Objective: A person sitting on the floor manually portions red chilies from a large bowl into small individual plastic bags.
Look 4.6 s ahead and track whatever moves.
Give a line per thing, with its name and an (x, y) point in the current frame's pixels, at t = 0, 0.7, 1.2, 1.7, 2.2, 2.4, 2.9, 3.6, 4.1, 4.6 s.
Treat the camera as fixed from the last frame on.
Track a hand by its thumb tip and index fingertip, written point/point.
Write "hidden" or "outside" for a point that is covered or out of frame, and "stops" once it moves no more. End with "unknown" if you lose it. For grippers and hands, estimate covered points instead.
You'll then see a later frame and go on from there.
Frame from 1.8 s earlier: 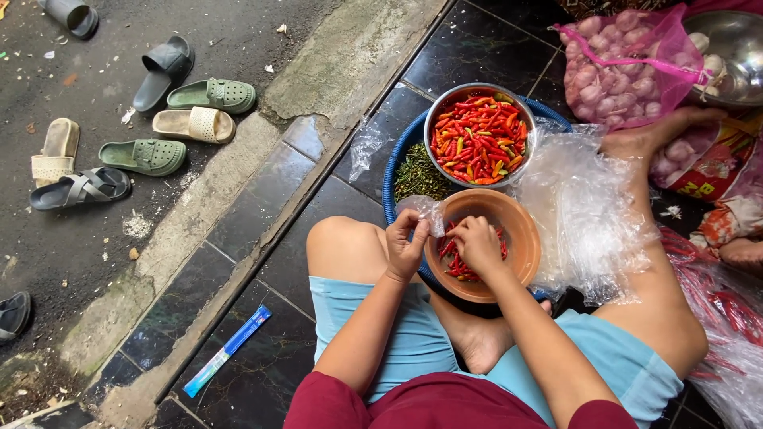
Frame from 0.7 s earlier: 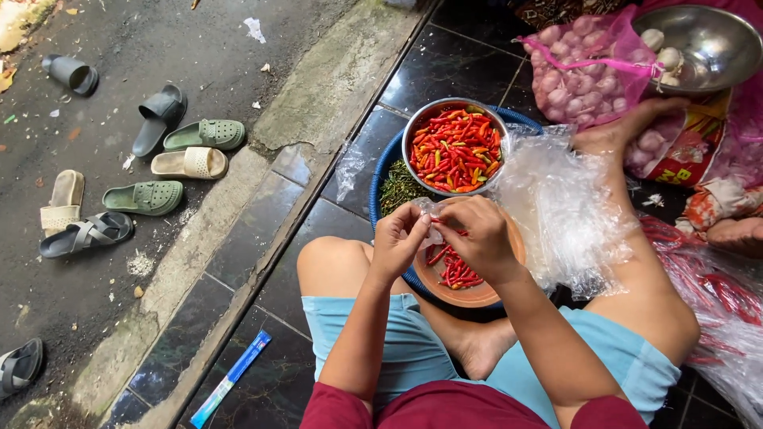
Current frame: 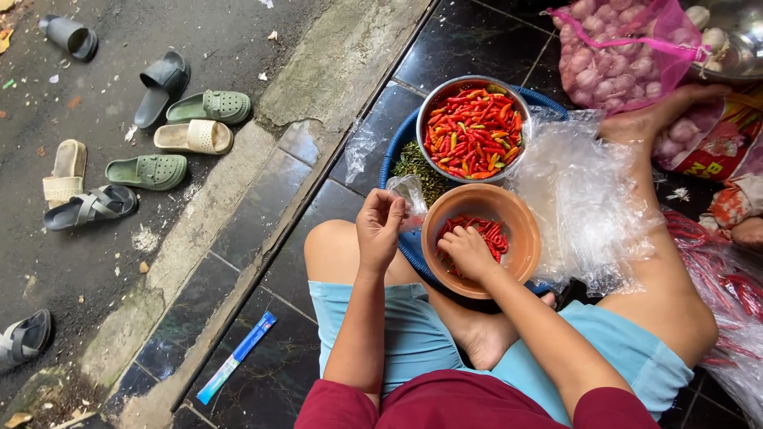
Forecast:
small clear plastic bag: (408, 199) (428, 213) (417, 214) (423, 216) (458, 258) (578, 297) outside hidden hidden hidden
small clear plastic bag: hidden hidden hidden hidden hidden hidden hidden hidden (506, 268) (443, 219)
left hand: (402, 197)/(402, 204) (434, 218)/(428, 218) (415, 215)/(411, 215) (423, 219)/(418, 218) (462, 269)/(457, 269) (480, 280)/(478, 271) (456, 238)/(456, 238) (484, 256)/(488, 254) (498, 282)/(509, 261) (464, 245)/(449, 216)
right hand: (445, 251)/(445, 249) (468, 225)/(479, 221) (476, 226)/(478, 222) (496, 221)/(497, 218) (478, 292)/(474, 274) (613, 282)/(614, 283) outside/(726, 64) (564, 291)/(573, 289) (541, 298)/(532, 298) (453, 226)/(460, 200)

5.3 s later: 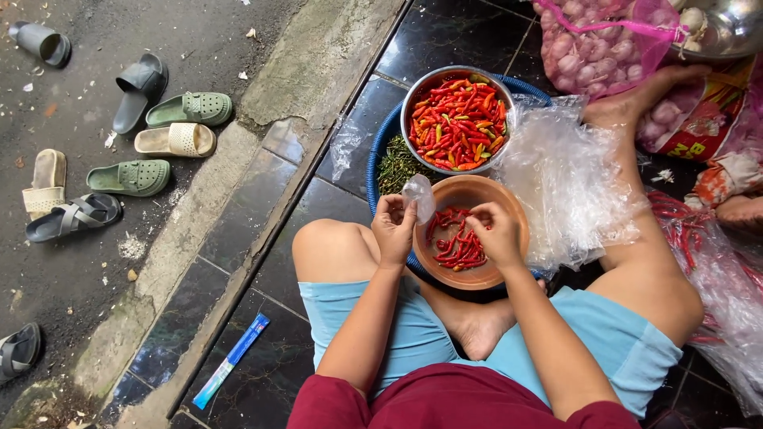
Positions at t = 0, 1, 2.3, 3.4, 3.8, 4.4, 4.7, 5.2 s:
small clear plastic bag: (417, 197) (431, 212) (453, 209) (465, 227) (413, 207) (424, 213) (430, 212) (423, 212)
left hand: (412, 200)/(406, 199) (423, 208)/(423, 206) (447, 211)/(450, 205) (439, 240)/(435, 227) (425, 219)/(412, 203) (421, 217)/(418, 219) (430, 224)/(426, 218) (432, 226)/(428, 220)
right hand: (467, 220)/(471, 213) (444, 225)/(442, 218) (457, 229)/(462, 232) (485, 221)/(493, 232) (422, 237)/(425, 236) (473, 247)/(471, 238) (486, 235)/(488, 231) (442, 238)/(447, 211)

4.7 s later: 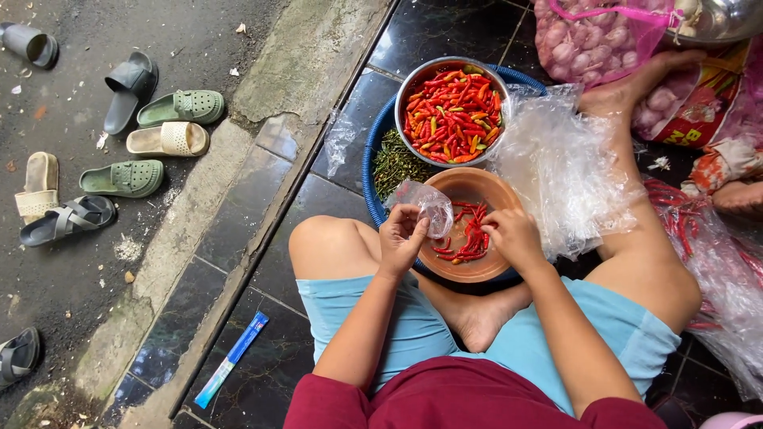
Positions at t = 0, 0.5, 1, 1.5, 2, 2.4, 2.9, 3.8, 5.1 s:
red chili: hidden hidden hidden (491, 224) (448, 221) hidden hidden hidden hidden
left hand: (425, 217)/(420, 212) (427, 219)/(423, 214) (417, 215)/(413, 210) (419, 216)/(414, 211) (421, 217)/(416, 212) (414, 216)/(410, 212) (415, 214)/(410, 212) (423, 218)/(421, 214) (408, 214)/(406, 211)
right hand: (482, 228)/(484, 223) (437, 232)/(441, 205) (456, 248)/(453, 246) (496, 222)/(503, 221) (464, 221)/(469, 219) (478, 203)/(481, 198) (473, 223)/(480, 217) (431, 225)/(429, 207) (472, 224)/(473, 219)

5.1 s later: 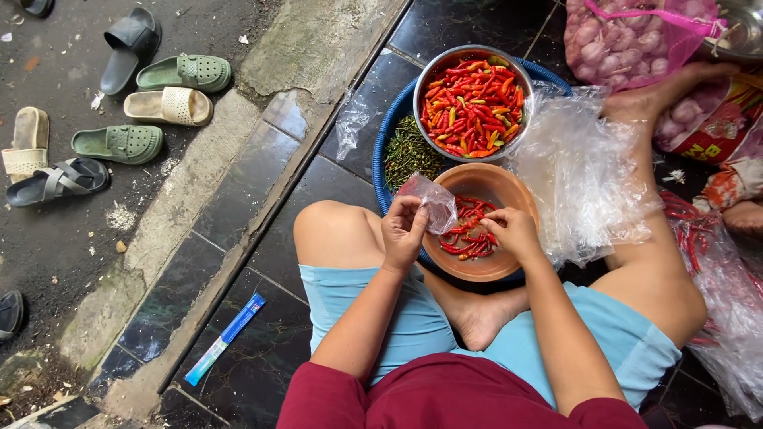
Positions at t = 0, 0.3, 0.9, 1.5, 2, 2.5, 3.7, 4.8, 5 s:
red chili: hidden hidden hidden hidden hidden (476, 210) (447, 207) hidden hidden
right hand: (482, 222)/(484, 218) (490, 228)/(491, 222) (524, 190)/(519, 187) (473, 189)/(472, 186) (469, 223)/(459, 211) (479, 221)/(477, 209) (462, 216)/(470, 202) (436, 225)/(434, 207) (433, 234)/(439, 221)

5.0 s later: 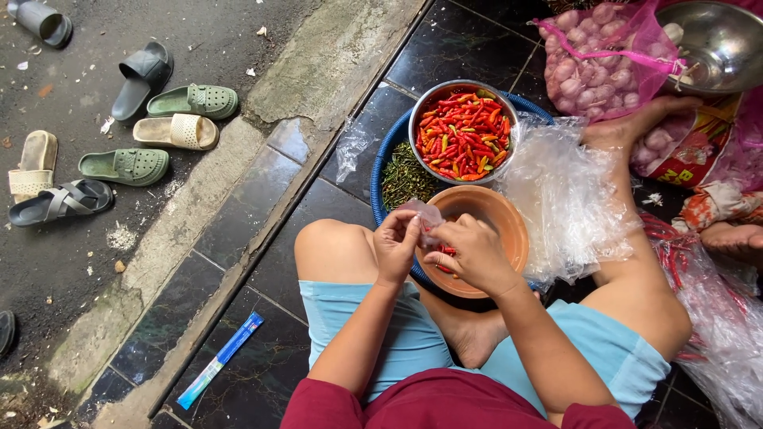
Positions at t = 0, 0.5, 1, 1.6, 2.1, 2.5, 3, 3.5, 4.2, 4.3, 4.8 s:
small clear plastic bag: (421, 218) (496, 253) hidden hidden hidden hidden hidden hidden hidden hidden hidden
small clear plastic bag: hidden hidden hidden hidden hidden (504, 254) (495, 234) (442, 211) (402, 202) (405, 202) (418, 211)
left hand: (418, 218)/(417, 214) (480, 276)/(478, 263) (458, 242)/(458, 233) (465, 250)/(467, 245) (499, 285)/(501, 274) (487, 261)/(489, 250) (469, 232)/(484, 218) (457, 245)/(458, 240) (406, 219)/(405, 220) (413, 219)/(410, 219) (426, 226)/(416, 222)
right hand: (429, 249)/(434, 238) (539, 210)/(542, 216) unknown

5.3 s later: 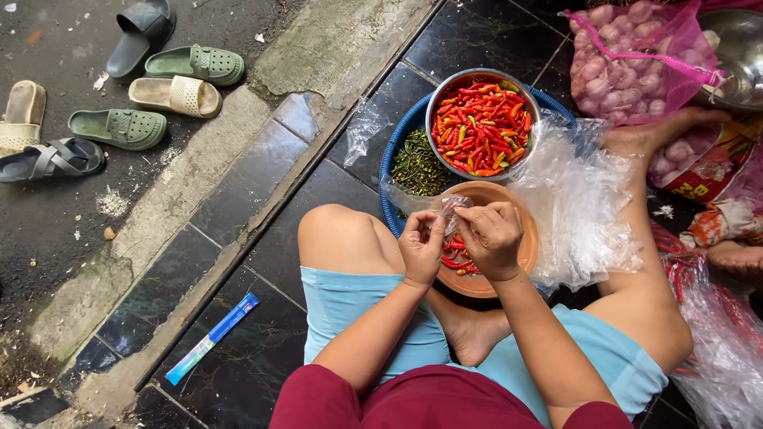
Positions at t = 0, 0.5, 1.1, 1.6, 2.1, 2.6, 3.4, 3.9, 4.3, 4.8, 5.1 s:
small clear plastic bag: (434, 207) (428, 208) (429, 209) (426, 209) (430, 211) (414, 210) (430, 222) (442, 222) (433, 216) (437, 219) (439, 221)
small bunch of red chilies: hidden hidden hidden hidden (502, 213) (443, 209) (443, 214) hidden hidden hidden hidden
left hand: (439, 217)/(436, 217) (423, 214)/(422, 215) (424, 216)/(422, 217) (423, 216)/(421, 216) (430, 217)/(427, 217) (431, 220)/(430, 221) (430, 220)/(429, 220) (442, 224)/(440, 221) (421, 219)/(421, 216) (425, 221)/(425, 220) (426, 222)/(426, 221)
right hand: (459, 214)/(458, 211) (468, 214)/(469, 206) (453, 254)/(449, 233) (460, 249)/(455, 232) (484, 223)/(487, 209) (439, 220)/(442, 206) (460, 223)/(452, 218) (443, 247)/(458, 209) (456, 232)/(466, 202) (446, 265)/(450, 250) (445, 260)/(450, 250)

